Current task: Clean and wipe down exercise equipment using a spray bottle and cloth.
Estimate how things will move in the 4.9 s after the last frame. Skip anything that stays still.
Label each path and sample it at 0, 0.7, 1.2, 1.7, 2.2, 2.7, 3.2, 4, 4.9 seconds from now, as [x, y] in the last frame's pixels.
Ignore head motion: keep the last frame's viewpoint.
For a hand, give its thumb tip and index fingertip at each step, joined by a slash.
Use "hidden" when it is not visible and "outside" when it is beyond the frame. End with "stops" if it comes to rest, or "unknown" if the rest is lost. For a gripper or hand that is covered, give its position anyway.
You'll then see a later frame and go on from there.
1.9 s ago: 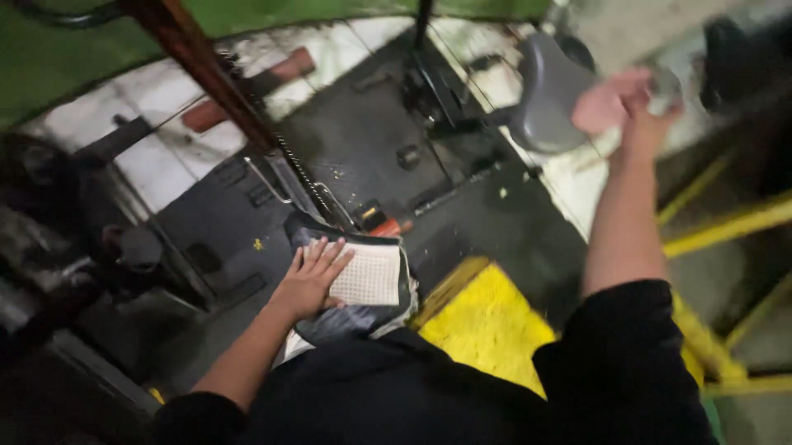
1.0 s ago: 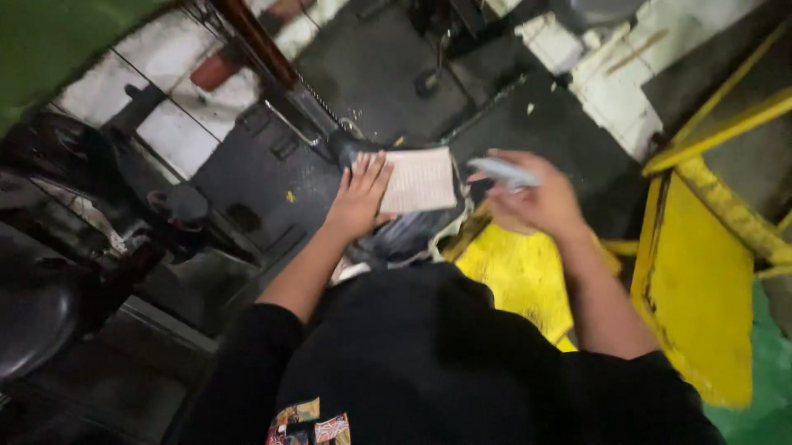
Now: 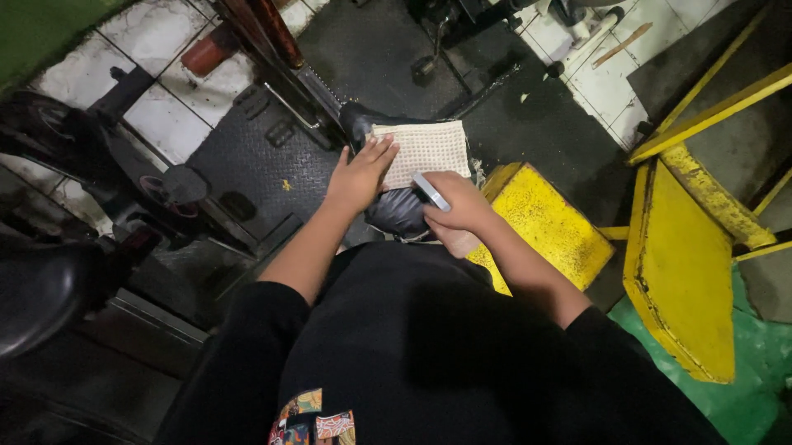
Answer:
pink spray bottle: [452, 227] [456, 223] [471, 219] [556, 130] [643, 37] [640, 52] [638, 4] stops
cream waffle-weave cloth: [420, 153] [420, 153] [420, 153] [420, 153] [419, 194] [413, 214] [411, 238] [390, 212] [377, 25]
left hand: [383, 188]/[397, 145] [383, 186]/[394, 137] [388, 186]/[400, 138] [400, 196]/[420, 148] [394, 207]/[407, 187] [391, 218]/[399, 202] [410, 228]/[410, 212] [373, 204]/[373, 185] [344, 58]/[380, 10]
right hand: [425, 211]/[418, 183] [424, 197]/[429, 182] [442, 192]/[447, 179] [543, 119]/[557, 95] [645, 10]/outside [637, 39]/[711, 29] [421, 234]/[421, 204] [385, 212]/[395, 188] [408, 70]/[444, 33]

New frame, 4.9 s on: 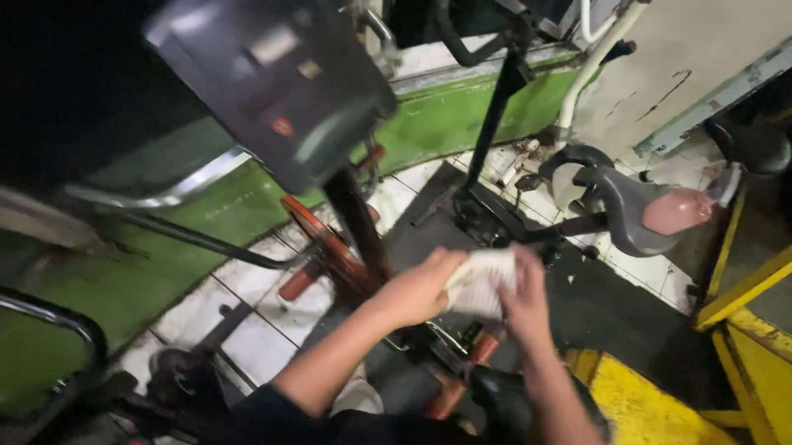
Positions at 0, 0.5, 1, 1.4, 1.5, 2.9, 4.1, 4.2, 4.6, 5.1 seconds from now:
cream waffle-weave cloth: [480, 282] [318, 96] [312, 86] [317, 101] [317, 107] [257, 64] [314, 79] [328, 111] [356, 161] [245, 24]
left hand: [447, 297]/[468, 258] [302, 111]/[310, 53] [365, 160]/[322, 53] [359, 171]/[319, 66] [363, 177]/[322, 80] [240, 89]/[206, 13] [299, 94]/[266, 19] [316, 129]/[286, 58] [338, 182]/[325, 113] [205, 12]/outside
right hand: [493, 285]/[515, 252] [355, 58]/outside [343, 66]/outside [338, 83]/[330, 13] [338, 97]/[335, 27] [242, 57]/outside [299, 79]/outside [316, 110]/[327, 34] [343, 160]/[359, 92] [226, 1]/outside

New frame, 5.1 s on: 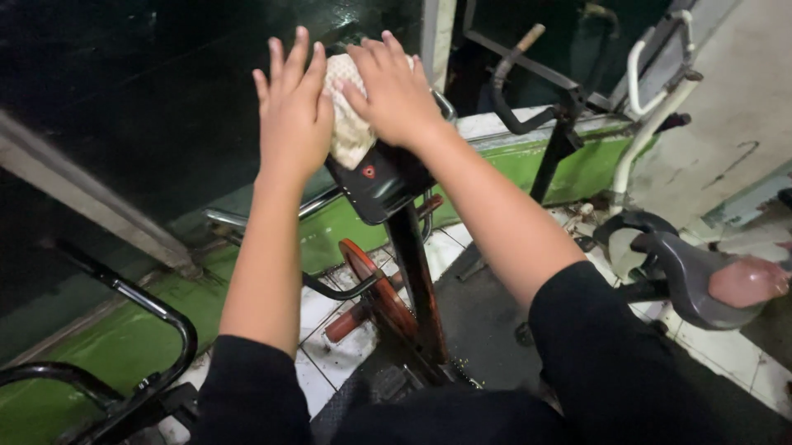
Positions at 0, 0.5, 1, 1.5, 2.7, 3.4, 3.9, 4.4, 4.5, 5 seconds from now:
cream waffle-weave cloth: [353, 105] [359, 99] [405, 182] [395, 176] [410, 240] [436, 271] [448, 251] [362, 333] [312, 343] [310, 271]
left hand: [324, 93]/[321, 46] [341, 92]/[325, 51] [405, 222]/[385, 164] [380, 197]/[362, 142] [395, 275]/[356, 232] [422, 311]/[386, 274] [422, 289]/[443, 264] [325, 335]/[327, 326] [279, 343]/[277, 337] [305, 305]/[291, 270]
right hand: [342, 86]/[354, 41] [345, 72]/[345, 44] [396, 186]/[399, 131] [380, 165]/[385, 107] [395, 262]/[399, 202] [427, 299]/[439, 256] [447, 267]/[457, 237] [367, 354]/[367, 354] [331, 364]/[320, 372] [333, 287]/[323, 268]

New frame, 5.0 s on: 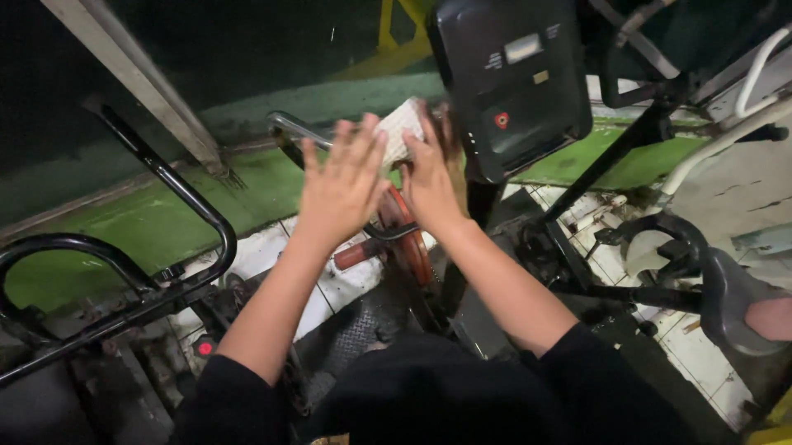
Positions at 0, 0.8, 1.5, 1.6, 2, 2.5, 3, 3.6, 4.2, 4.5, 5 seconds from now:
cream waffle-weave cloth: [391, 138] [412, 133] [372, 134] [366, 136] [351, 149] [326, 147] [299, 130] [294, 147] [345, 223] [384, 247] [404, 258]
left hand: [379, 174]/[376, 131] [378, 160]/[403, 119] [354, 161]/[361, 128] [348, 154]/[358, 121] [341, 155]/[341, 130] [304, 130]/[284, 115] [292, 136]/[254, 102] [288, 182]/[290, 143] [329, 247]/[344, 219] [361, 274]/[381, 246] [388, 270]/[406, 243]
right hand: [405, 163]/[407, 134] [399, 178]/[416, 116] [363, 155]/[358, 109] [356, 161]/[356, 111] [334, 170]/[341, 137] [294, 134]/[298, 117] [264, 144]/[245, 98] [328, 192]/[309, 158] [348, 243]/[355, 196] [400, 253]/[388, 231] [421, 252]/[416, 230]

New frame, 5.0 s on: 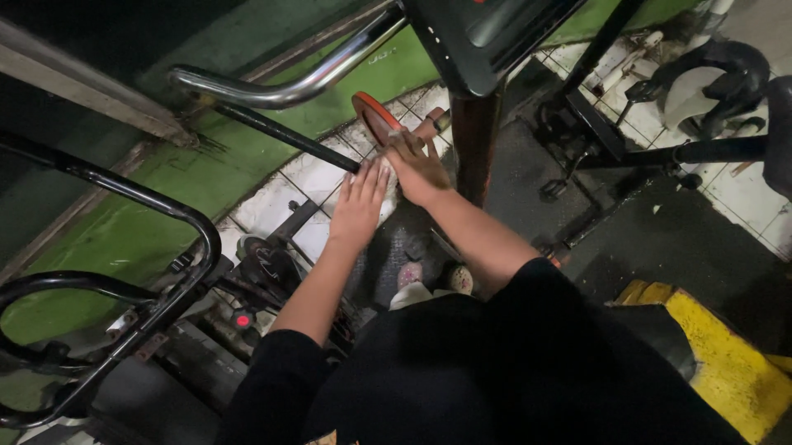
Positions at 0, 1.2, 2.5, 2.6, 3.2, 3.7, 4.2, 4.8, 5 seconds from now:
cream waffle-weave cloth: [385, 183] [274, 144] [353, 174] [348, 175] [362, 182] [368, 184] [372, 170] [423, 185] [441, 153]
left hand: [372, 200]/[382, 167] [306, 175]/[279, 157] [358, 199]/[366, 167] [358, 199]/[366, 166] [368, 198]/[370, 169] [371, 197]/[374, 170] [369, 197]/[377, 164] [426, 221]/[393, 156] [440, 199]/[413, 140]
right hand: [401, 171]/[388, 150] [258, 151]/[265, 103] [389, 181]/[378, 157] [372, 191]/[364, 152] [384, 178]/[374, 156] [384, 189]/[378, 157] [389, 175]/[382, 153] [441, 186]/[428, 143] [474, 155]/[463, 99]

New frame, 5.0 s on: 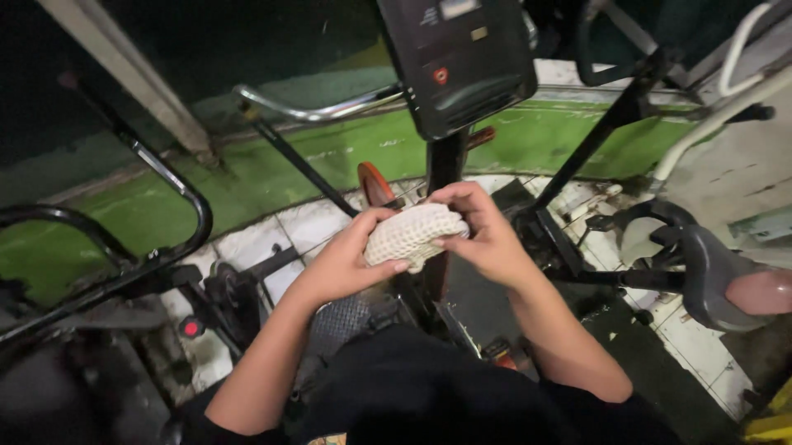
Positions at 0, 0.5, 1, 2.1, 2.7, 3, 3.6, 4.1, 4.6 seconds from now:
cream waffle-weave cloth: [413, 234] [456, 120] [454, 15] outside [443, 21] [431, 35] [449, 141] [464, 177] [457, 256]
left hand: [403, 270]/[395, 218] [426, 151]/[408, 104] [455, 3]/outside outside [458, 34]/outside [454, 36]/outside [442, 170]/[443, 118] [445, 205]/[447, 171] [440, 270]/[437, 265]
right hand: [439, 243]/[439, 198] [497, 138]/[519, 109] [485, 11]/outside outside [468, 43]/outside [467, 34]/outside [454, 162]/[479, 110] [484, 340]/[479, 326] [494, 434]/[495, 427]

